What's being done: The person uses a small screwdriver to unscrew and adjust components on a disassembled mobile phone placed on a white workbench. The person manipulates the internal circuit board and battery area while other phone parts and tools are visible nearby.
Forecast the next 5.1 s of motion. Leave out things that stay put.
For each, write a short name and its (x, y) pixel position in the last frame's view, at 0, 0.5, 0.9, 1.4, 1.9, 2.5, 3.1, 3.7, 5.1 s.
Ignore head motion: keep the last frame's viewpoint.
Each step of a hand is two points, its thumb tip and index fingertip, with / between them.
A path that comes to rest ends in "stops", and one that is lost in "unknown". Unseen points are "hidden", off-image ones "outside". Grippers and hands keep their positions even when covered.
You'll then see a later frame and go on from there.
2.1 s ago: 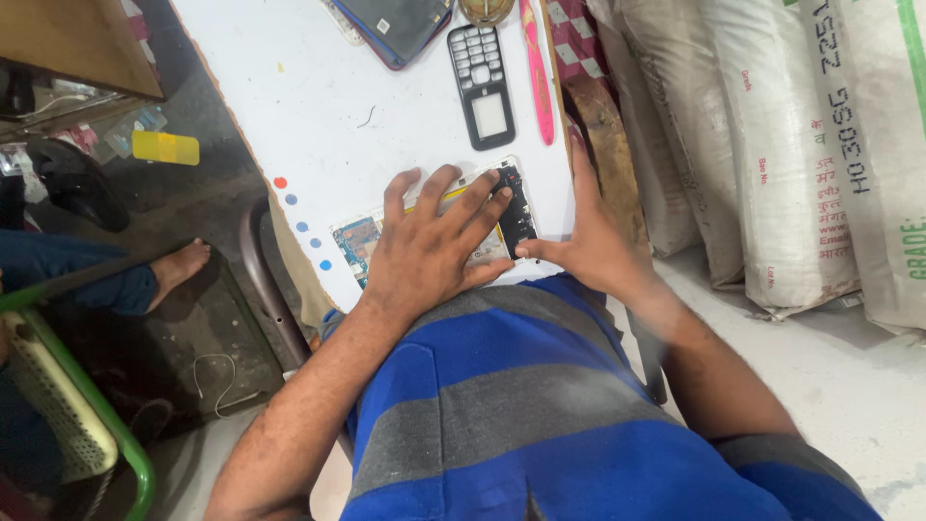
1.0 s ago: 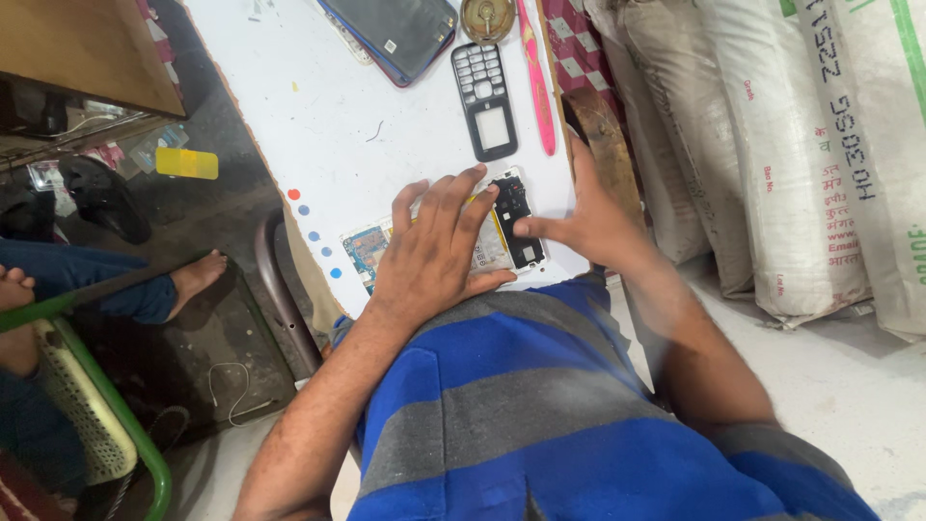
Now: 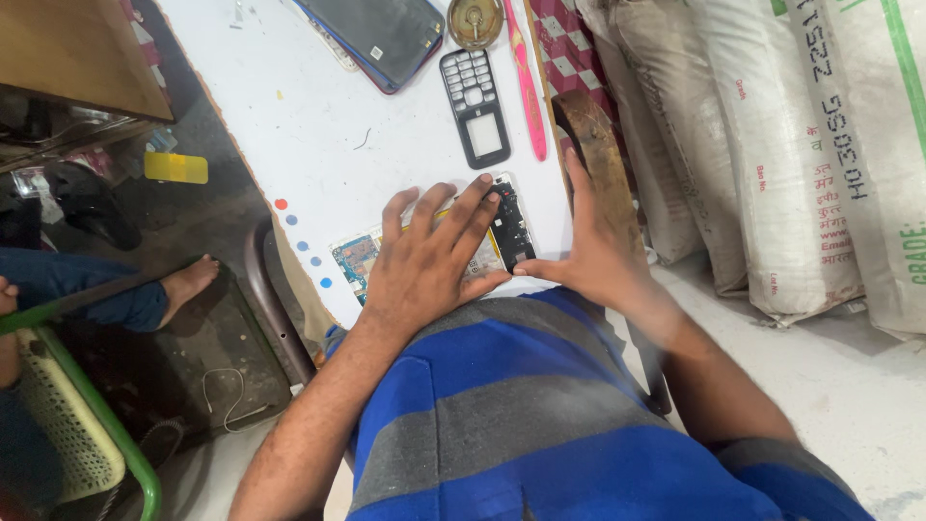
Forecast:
small copper-coloured screwdriver: hidden hidden hidden hidden hidden outside outside (220, 108) (579, 240)
left hand: (511, 278)/(489, 199) (511, 272)/(483, 198) (509, 274)/(487, 195) (504, 272)/(483, 195) (503, 270)/(477, 195) (495, 264)/(472, 202) (245, 14)/outside (240, 175)/(211, 187) (503, 263)/(483, 177)
right hand: (520, 272)/(576, 150) (509, 265)/(559, 148) (520, 265)/(567, 159) (582, 165)/(592, 128) (518, 117)/(527, 62) (528, 118)/(532, 76) (607, 141)/(608, 131) (611, 181)/(619, 164) (561, 255)/(561, 236)

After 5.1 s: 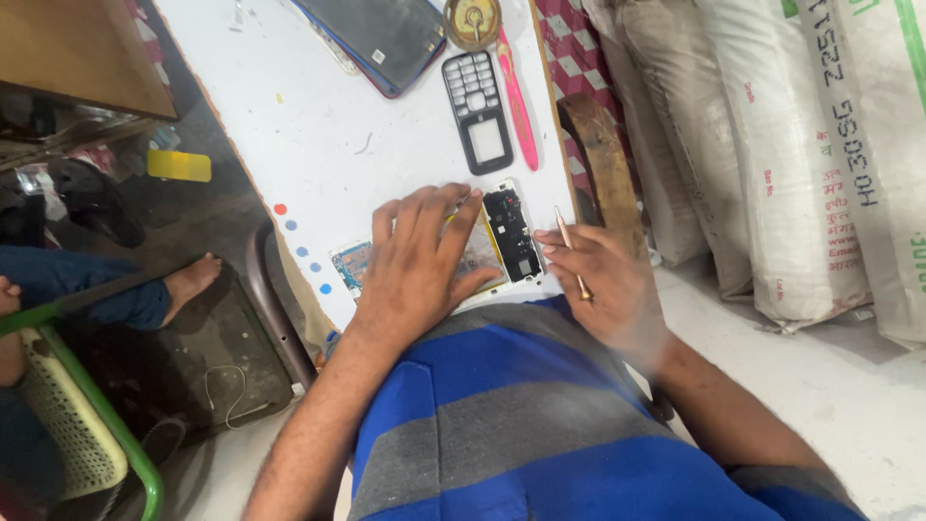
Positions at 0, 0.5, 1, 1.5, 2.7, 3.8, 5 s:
small copper-coloured screwdriver: (572, 256) (568, 257) (571, 239) (568, 237) (569, 262) (543, 265) (545, 260)
left hand: (495, 279)/(474, 194) (483, 235)/(489, 190) (489, 250)/(486, 194) (503, 291)/(485, 191) (513, 294)/(491, 196) stops
right hand: (554, 271)/(553, 252) (535, 287)/(547, 259) (560, 260)/(556, 246) (564, 267)/(543, 251) (554, 268)/(561, 250) (548, 268)/(522, 257) (548, 259)/(522, 254)

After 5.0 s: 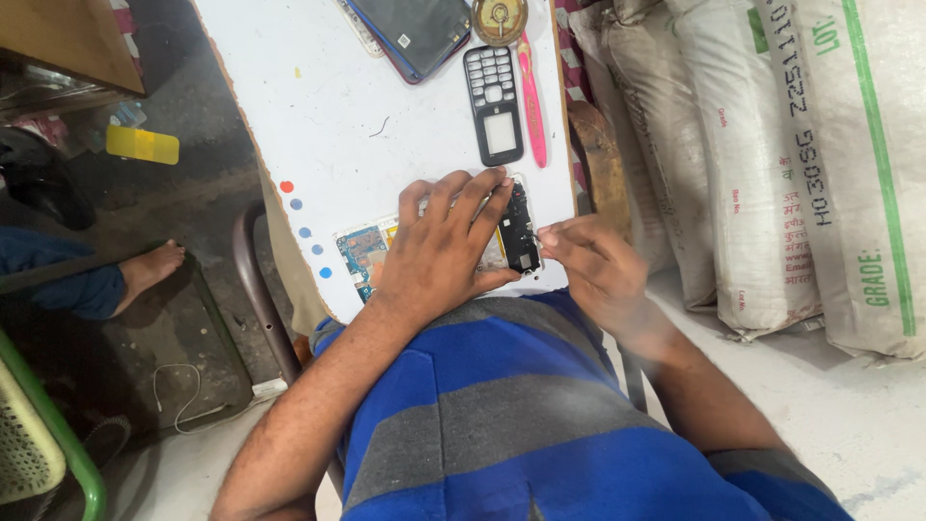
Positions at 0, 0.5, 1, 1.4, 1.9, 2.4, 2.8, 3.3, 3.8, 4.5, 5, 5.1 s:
small copper-coloured screwdriver: (558, 243) (557, 245) (557, 251) (560, 249) (559, 249) (564, 248) (564, 244) (593, 239) (595, 213) (578, 187) (591, 190) (590, 195)
right hand: (556, 246)/(542, 234) (549, 245)/(543, 231) (538, 252)/(542, 234) (535, 247)/(546, 229) (539, 247)/(551, 230) (552, 242)/(560, 231) (559, 240)/(565, 226) (588, 243)/(632, 208) (589, 223)/(645, 177) (571, 197)/(621, 155) (582, 199)/(648, 157) (581, 204)/(644, 161)

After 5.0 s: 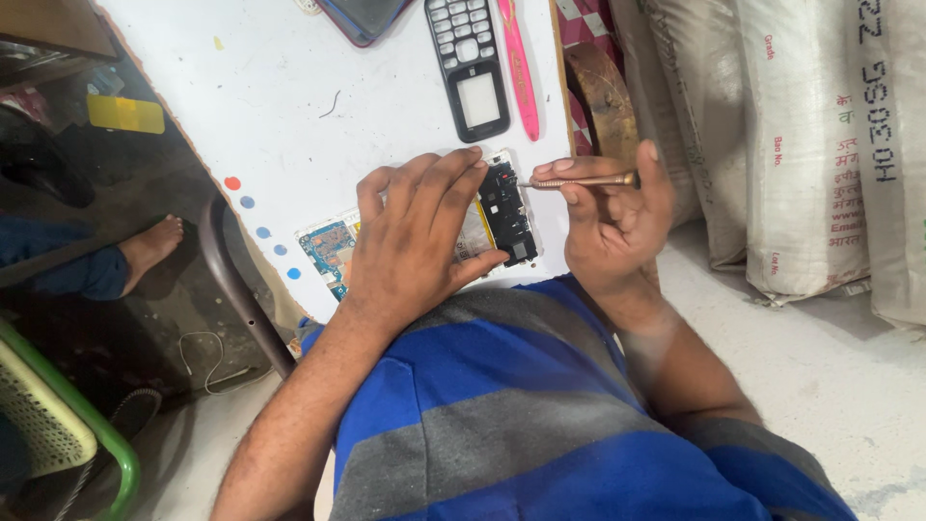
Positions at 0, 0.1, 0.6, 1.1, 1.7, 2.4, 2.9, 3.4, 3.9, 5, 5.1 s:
left hand: (504, 267)/(477, 168) (504, 269)/(477, 167) (503, 268)/(477, 168) (503, 268)/(476, 168) (506, 267)/(472, 153) (505, 265)/(466, 147) (500, 275)/(489, 185) (505, 278)/(504, 216) (504, 279)/(504, 212) (501, 280)/(474, 164) (502, 273)/(470, 160)

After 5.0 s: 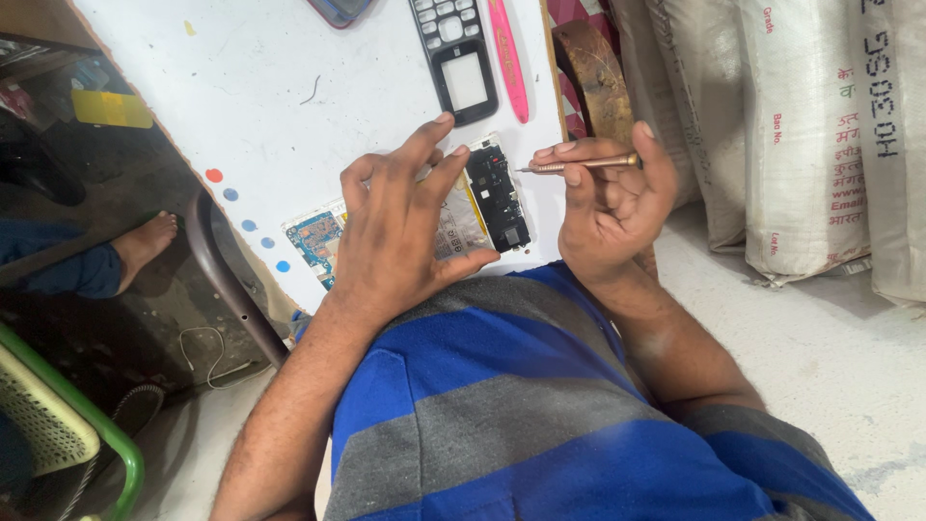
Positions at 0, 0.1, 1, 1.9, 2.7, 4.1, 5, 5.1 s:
small copper-coloured screwdriver: (580, 164) (579, 164) (579, 199) (553, 229) (570, 198) (512, 233) (511, 225) (511, 225)
black plastic inner phone cover: (498, 198) (498, 198) (498, 198) (498, 198) (467, 243) (429, 235) stops
left hand: (493, 272)/(460, 153) (494, 265)/(456, 150) (493, 256)/(469, 162) (496, 257)/(469, 155) (439, 230)/(427, 204) (402, 200)/(387, 183) stops
right hand: (576, 167)/(642, 121) (575, 168)/(639, 126) (581, 200)/(634, 155) (523, 240)/(532, 192) (564, 209)/(622, 157) (509, 242)/(497, 244) (503, 240)/(491, 231) (491, 260)/(491, 229)

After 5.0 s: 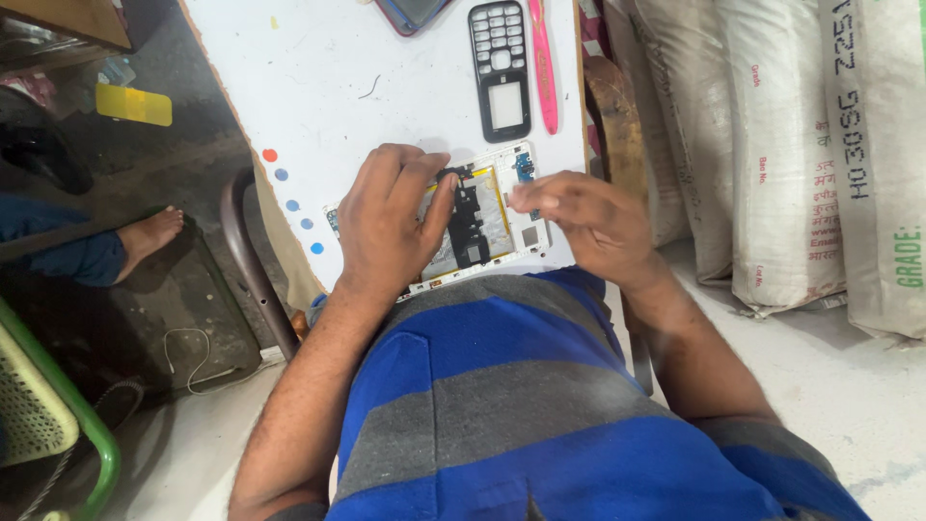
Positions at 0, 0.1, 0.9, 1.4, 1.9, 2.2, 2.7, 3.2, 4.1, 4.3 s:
right hand: (541, 222)/(541, 204) (529, 239)/(542, 201) (543, 218)/(543, 196) (529, 238)/(539, 207) (533, 210)/(550, 188) (538, 213)/(542, 186) (532, 213)/(542, 202) (563, 201)/(588, 160) (533, 229)/(557, 209) (543, 214)/(551, 207)

